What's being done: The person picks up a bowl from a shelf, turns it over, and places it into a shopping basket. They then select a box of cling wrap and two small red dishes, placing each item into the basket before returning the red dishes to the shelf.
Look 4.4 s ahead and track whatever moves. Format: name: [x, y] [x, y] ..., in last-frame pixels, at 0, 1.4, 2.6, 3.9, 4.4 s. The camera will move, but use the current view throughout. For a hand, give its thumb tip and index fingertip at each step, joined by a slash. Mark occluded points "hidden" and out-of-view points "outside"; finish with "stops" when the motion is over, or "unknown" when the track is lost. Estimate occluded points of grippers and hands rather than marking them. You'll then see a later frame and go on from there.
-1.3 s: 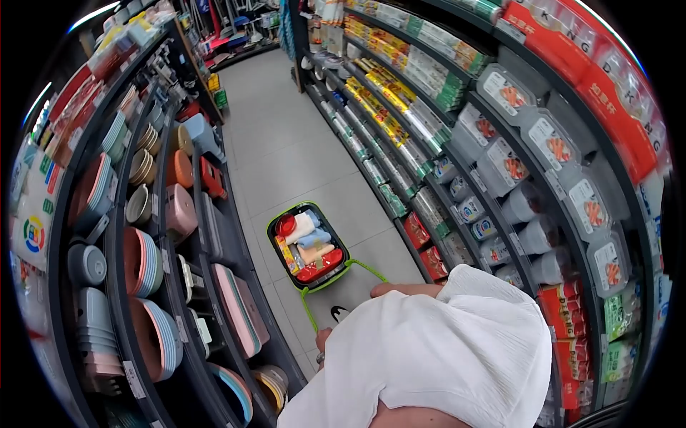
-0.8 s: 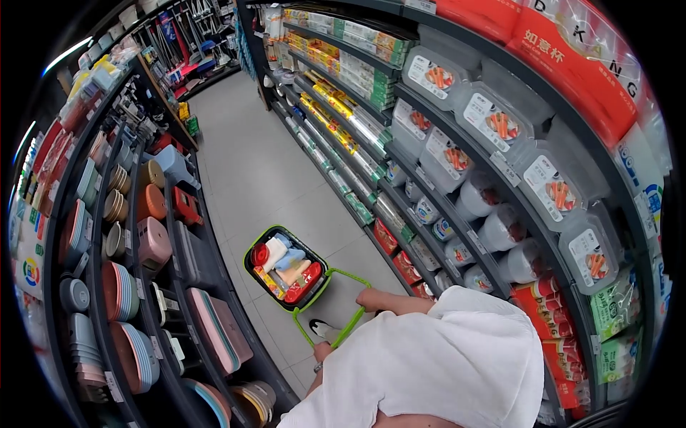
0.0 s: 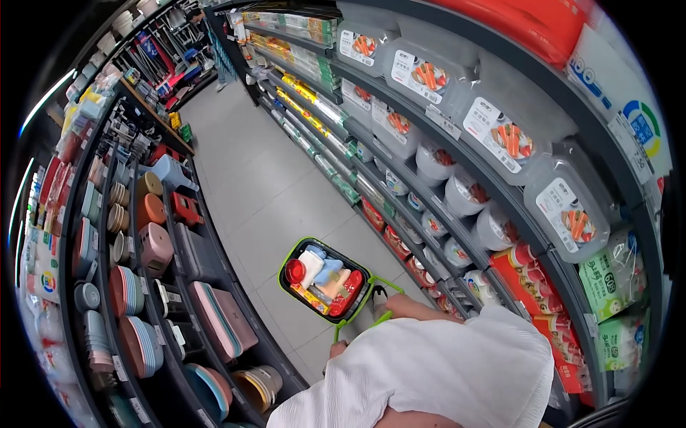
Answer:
green and black shopping basket: [324, 280] [352, 348] [411, 372] [396, 407] [398, 385]
left hand: [352, 345]/[346, 346] [335, 411]/[336, 407] outside/[419, 427] outside outside
right hand: [389, 316]/[393, 311] [389, 404]/[388, 399] [476, 405]/[474, 404] outside [454, 425]/[453, 423]

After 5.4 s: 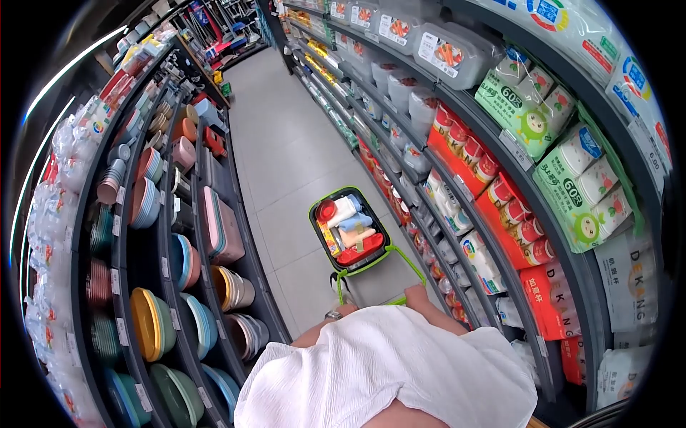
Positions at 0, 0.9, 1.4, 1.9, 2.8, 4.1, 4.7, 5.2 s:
green and black shopping basket: [349, 230] [319, 190] [309, 172] [305, 147] [302, 126] [288, 95] [289, 79] [289, 76]
left hand: [359, 315]/[358, 315] [313, 252]/[312, 253] [294, 223]/[293, 226] [290, 183]/[289, 184] [291, 159]/[291, 165] [270, 117]/[267, 119] [275, 82]/[272, 86] [268, 77]/[267, 77]
right hand: [410, 299]/[409, 298] [360, 241]/[362, 239] [336, 211]/[337, 209] [332, 174]/[334, 173] [324, 148]/[327, 150] [290, 100]/[291, 100] [297, 73]/[297, 71] [297, 60]/[301, 54]

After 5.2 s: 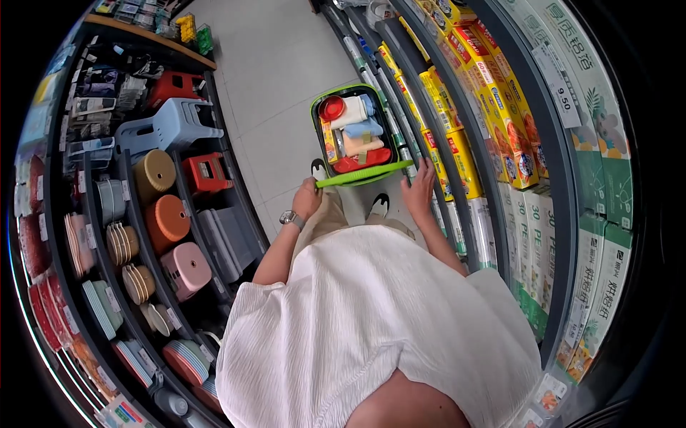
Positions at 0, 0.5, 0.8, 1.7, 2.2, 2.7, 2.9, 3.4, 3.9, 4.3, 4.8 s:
yellow cling wrap box: [329, 140] [329, 140] [329, 140] [329, 140] [330, 144] [326, 134] [327, 140] [319, 116] [364, 90] [366, 99] [374, 100]
left hand: [321, 189]/[317, 184] [301, 114]/[299, 110] [307, 103]/[304, 101] [313, 115]/[309, 111] [305, 149]/[305, 153] [300, 147]/[302, 151] [302, 147]/[303, 151] [279, 79]/[290, 84] [290, 51]/[303, 41] [280, 47]/[299, 44] [287, 41]/[312, 45]
right hand: [407, 179]/[421, 160] [386, 203]/[387, 205] [346, 196]/[349, 201] [338, 167]/[340, 172] [327, 154]/[340, 156] [323, 140]/[329, 152] [324, 144]/[330, 158] [325, 127]/[341, 125] [408, 116]/[428, 108] [429, 130]/[431, 126] [447, 136]/[433, 134]

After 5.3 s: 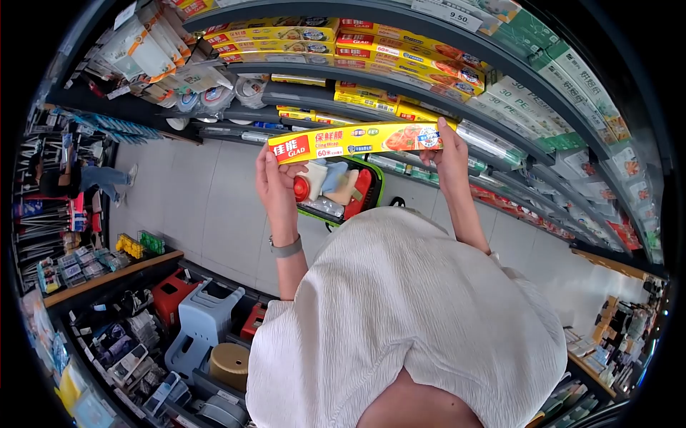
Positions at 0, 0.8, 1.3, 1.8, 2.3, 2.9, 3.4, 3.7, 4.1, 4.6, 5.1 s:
green and black shopping basket: [336, 189] [336, 189] [336, 189] [336, 189] [336, 189] [336, 189] [336, 189] [335, 188] [330, 187] [316, 186] [329, 194]
yellow cling wrap box: [356, 141] [391, 122] [409, 77] [411, 49] [413, 52] [413, 52] hidden hidden hidden hidden hidden
left hand: [268, 155]/[276, 141] [315, 120]/[313, 107] [334, 65]/[326, 62] [362, 50]/[338, 33] [350, 70]/[334, 56] [299, 238]/[303, 242] [291, 213]/[288, 214] [287, 198]/[280, 197] [285, 192]/[280, 196] [319, 214]/[317, 215] [393, 228]/[388, 233]
right hand: [443, 121]/[429, 131] [470, 138]/[474, 124] [489, 120]/[500, 108] [473, 97]/[496, 84] [467, 110]/[481, 96] [416, 195]/[415, 198] [448, 263]/[449, 262] [452, 283]/[454, 279] [445, 265]/[447, 263] [343, 177]/[333, 155] [405, 196]/[398, 182]

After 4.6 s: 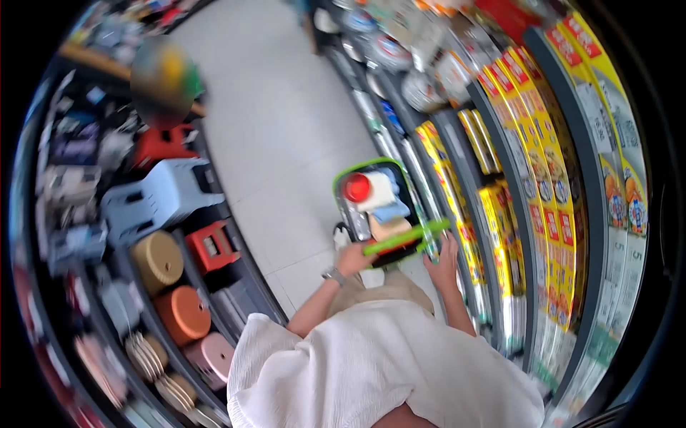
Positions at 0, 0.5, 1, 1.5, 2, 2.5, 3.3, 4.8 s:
green and black shopping basket: [379, 211] [386, 235] [387, 250] [365, 263] [351, 285] [354, 292] [365, 300] [328, 306]
left hand: [375, 255]/[371, 251] [410, 320]/[402, 317] [396, 334]/[392, 331] [338, 342]/[333, 341] [341, 373]/[338, 372] [387, 374]/[383, 373] [412, 379]/[408, 379] [351, 361]/[349, 359]
right hand: [427, 259]/[441, 238] [440, 309]/[445, 293] [426, 326]/[431, 316] [369, 349]/[373, 341] [370, 370]/[372, 364] [416, 361]/[415, 356] [437, 359]/[441, 350] [378, 324]/[380, 316]

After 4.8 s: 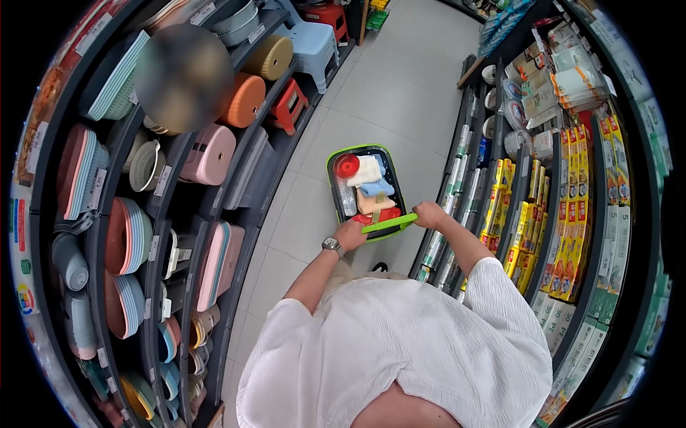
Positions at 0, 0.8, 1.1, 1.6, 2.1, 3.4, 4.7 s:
green and black shopping basket: [367, 193] [339, 116] [345, 101] [359, 76] [351, 63] [361, 67] [355, 88]
left hand: [366, 232]/[361, 232] [311, 197]/[309, 193] [307, 176]/[305, 172] [293, 120]/[294, 117] [292, 84]/[295, 81] [339, 58]/[340, 56] [341, 86]/[335, 84]
right hand: [415, 219]/[419, 216] [360, 200]/[364, 196] [357, 182]/[361, 176] [338, 136]/[340, 135] [330, 108]/[333, 108] [382, 67]/[385, 65] [360, 83]/[364, 83]

